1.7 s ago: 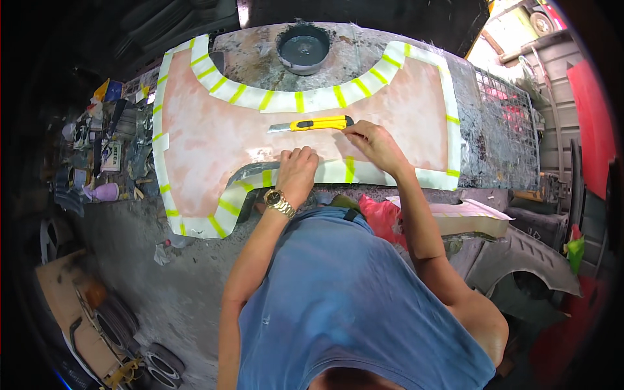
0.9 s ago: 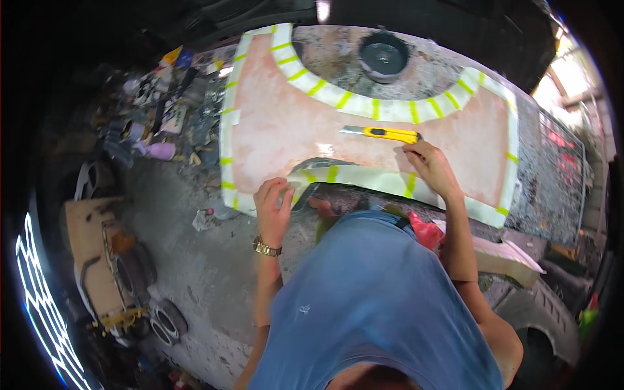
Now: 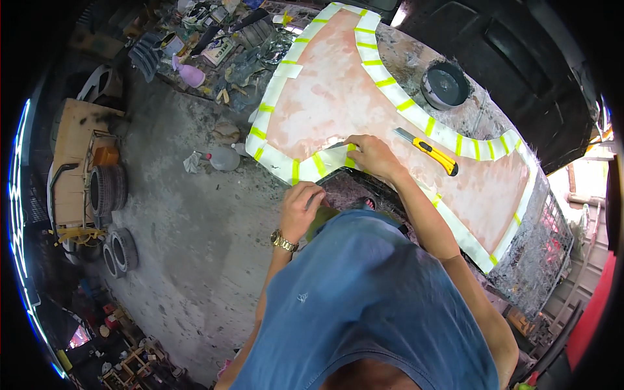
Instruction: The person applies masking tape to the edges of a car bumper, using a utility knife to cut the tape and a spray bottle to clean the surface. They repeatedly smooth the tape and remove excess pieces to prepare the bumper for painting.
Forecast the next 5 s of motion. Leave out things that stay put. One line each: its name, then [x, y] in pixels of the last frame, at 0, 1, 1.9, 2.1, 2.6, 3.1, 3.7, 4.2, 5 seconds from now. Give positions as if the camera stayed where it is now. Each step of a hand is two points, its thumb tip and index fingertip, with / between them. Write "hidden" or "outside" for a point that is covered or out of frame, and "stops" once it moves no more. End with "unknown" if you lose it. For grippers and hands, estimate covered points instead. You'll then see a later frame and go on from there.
white masking strip with yellow-green tape tabs: [334, 158] [340, 155] [324, 163] [321, 164] [324, 161] [336, 158] [328, 165] [326, 167] [336, 165]
left hand: [322, 195]/[320, 190] [341, 172]/[335, 167] [309, 171]/[305, 170] [307, 177]/[303, 177] [321, 181]/[315, 177] [322, 173]/[317, 172] [304, 148]/[309, 144] [308, 156]/[312, 151] [313, 162]/[317, 156]
right hand: [349, 155]/[346, 145] [349, 157]/[342, 139] [341, 175]/[334, 165] [343, 168]/[339, 165] [343, 166]/[342, 164] [351, 148]/[353, 139] [344, 163]/[347, 160] [345, 171]/[348, 170] [351, 161]/[355, 158]

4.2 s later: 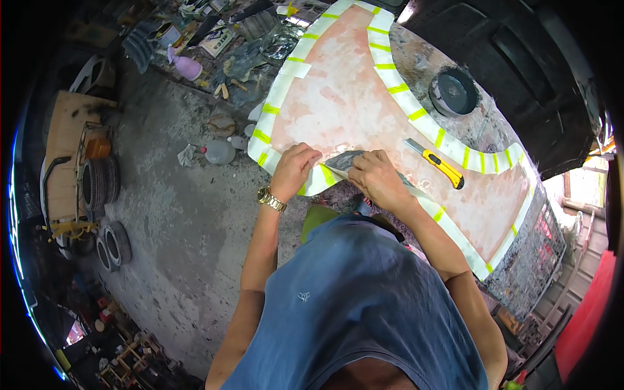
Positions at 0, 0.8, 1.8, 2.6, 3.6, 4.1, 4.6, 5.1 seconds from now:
white masking strip with yellow-green tape tabs: [332, 175] [343, 172] [343, 171] [344, 169] [347, 169] [343, 172] [345, 168] [336, 167]
left hand: [313, 161]/[318, 156] [319, 167]/[323, 162] [321, 171]/[321, 166] [318, 169]/[324, 162] [316, 174]/[318, 165] [321, 189]/[315, 188] [313, 175]/[310, 173] [312, 183]/[304, 180]
right hand: [353, 180]/[355, 179] [360, 170]/[363, 166] [360, 173]/[365, 169] [361, 169]/[364, 163] [363, 166]/[371, 166] [363, 171]/[365, 169] [361, 169]/[358, 159] [349, 173]/[350, 160]

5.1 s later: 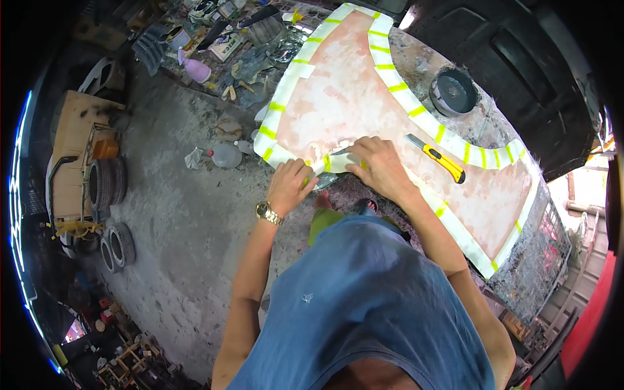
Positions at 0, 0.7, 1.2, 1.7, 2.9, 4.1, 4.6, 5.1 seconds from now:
white masking strip with yellow-green tape tabs: [339, 163] [329, 174] [330, 177] [327, 181] [321, 186] [407, 187] [386, 217] [418, 198]
left hand: [316, 179]/[308, 176] [323, 195]/[320, 191] [327, 165]/[330, 160] [316, 178]/[319, 173] [309, 183]/[313, 179] [318, 203]/[325, 200] [310, 216]/[308, 203] [381, 223]/[387, 210]
right hand: [352, 167]/[352, 155] [340, 171]/[349, 167] [341, 173]/[344, 171] [340, 179]/[344, 176] [330, 189]/[330, 186] [403, 173]/[396, 154] [411, 212]/[409, 205] [404, 222]/[407, 211]

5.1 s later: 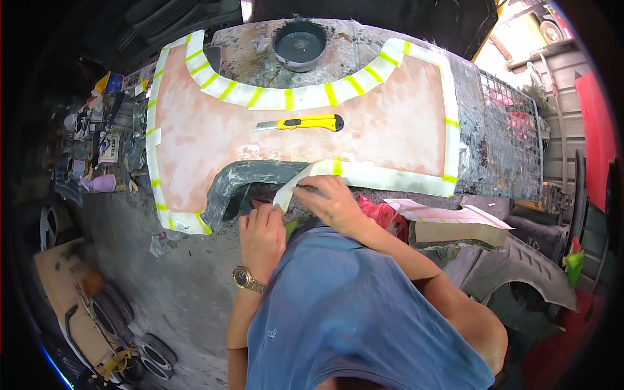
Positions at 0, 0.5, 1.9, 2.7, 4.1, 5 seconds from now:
white masking strip with yellow-green tape tabs: [304, 175] [315, 185] [387, 199] [400, 198] [373, 216] [382, 217]
left hand: [282, 223]/[279, 209] [302, 224]/[306, 215] [267, 232]/[269, 222] [254, 228]/[255, 218] [286, 209]/[286, 180] [290, 205]/[286, 177]
right hand: [308, 205]/[301, 195] [351, 170]/[349, 172] [377, 192]/[388, 195] [385, 186]/[396, 187] [377, 221]/[382, 222] [392, 225]/[396, 226]

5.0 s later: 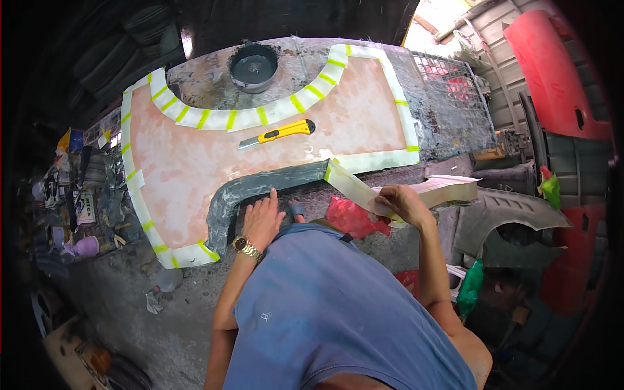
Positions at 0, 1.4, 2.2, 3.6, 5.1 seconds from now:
white masking strip with yellow-green tape tabs: [368, 197] [413, 198] [418, 198] [382, 181] [433, 181]
left hand: [282, 213]/[272, 188] [284, 214]/[268, 190] [277, 211]/[254, 196] [306, 206]/[294, 178] [306, 209]/[289, 180]
right hand: [379, 200]/[382, 200] [450, 225]/[452, 229] [457, 224]/[459, 225] [379, 178]/[390, 186] [446, 191]/[455, 198]

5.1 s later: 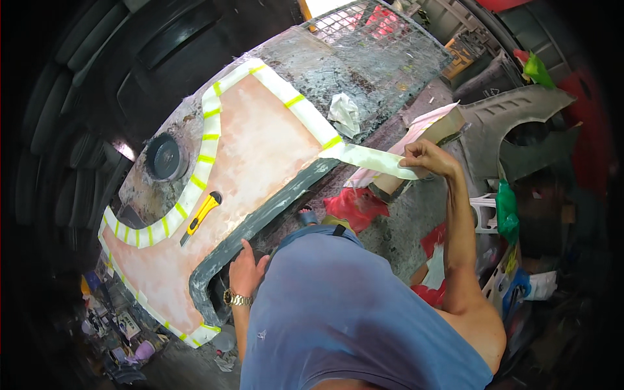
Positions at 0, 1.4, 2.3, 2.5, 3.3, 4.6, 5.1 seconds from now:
white masking strip with yellow-green tape tabs: [378, 161] [295, 283] [330, 298] [345, 284] [359, 282] [377, 279] [375, 283]
left hand: [268, 258]/[242, 239] [276, 301]/[273, 299] [325, 310]/[320, 303] [330, 281]/[328, 281] [351, 289]/[343, 282] [375, 288]/[355, 279] [373, 287]/[361, 281]
right hand: [400, 164]/[416, 165] [326, 262]/[323, 252] [342, 303]/[341, 294] [363, 290]/[357, 286] [384, 263]/[371, 250] [384, 263]/[364, 276] [383, 284]/[373, 271]

